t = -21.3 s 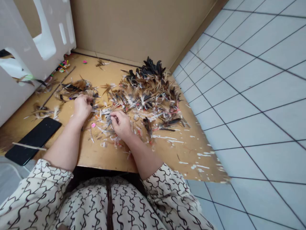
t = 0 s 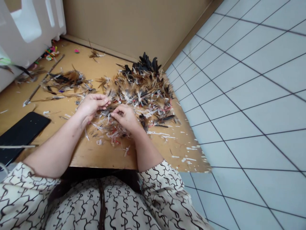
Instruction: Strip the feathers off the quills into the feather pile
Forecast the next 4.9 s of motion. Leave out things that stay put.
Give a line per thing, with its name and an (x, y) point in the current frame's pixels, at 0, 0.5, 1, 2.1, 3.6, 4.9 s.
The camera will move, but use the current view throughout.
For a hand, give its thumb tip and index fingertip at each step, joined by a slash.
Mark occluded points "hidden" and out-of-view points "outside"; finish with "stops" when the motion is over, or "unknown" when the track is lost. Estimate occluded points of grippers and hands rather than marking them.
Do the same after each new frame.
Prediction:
small bunch of brown and grey feathers: (109, 99) (112, 103) (115, 107) (107, 107) (108, 106) (115, 106)
left hand: (111, 101)/(109, 100) (115, 104)/(111, 104) (119, 109)/(113, 108) (107, 106)/(104, 107) (105, 103)/(105, 104) (120, 108)/(113, 109)
right hand: (111, 113)/(113, 116) (117, 107)/(119, 109) (119, 105)/(122, 107) (124, 102)/(124, 101) (147, 115)/(142, 114) (111, 112)/(114, 110)

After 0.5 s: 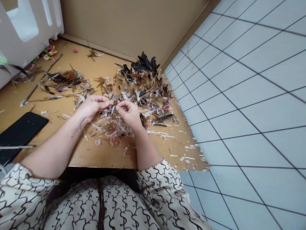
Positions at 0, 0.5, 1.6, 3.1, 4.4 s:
small bunch of brown and grey feathers: (110, 102) (113, 106) (105, 107) (106, 105) (113, 106)
left hand: (114, 103)/(110, 103) (117, 108)/(111, 108) (106, 105)/(103, 106) (104, 103)/(104, 104) (118, 108)/(112, 108)
right hand: (115, 107)/(117, 109) (118, 105)/(121, 106) (123, 101)/(122, 100) (145, 114)/(140, 114) (110, 111)/(113, 109)

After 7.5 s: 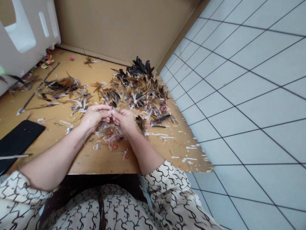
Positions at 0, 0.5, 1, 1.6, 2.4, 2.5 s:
right hand: (109, 108)/(118, 117) (110, 108)/(118, 116) (109, 109)/(116, 117) (107, 114)/(109, 116) (109, 112)/(110, 118) (110, 110)/(111, 115)

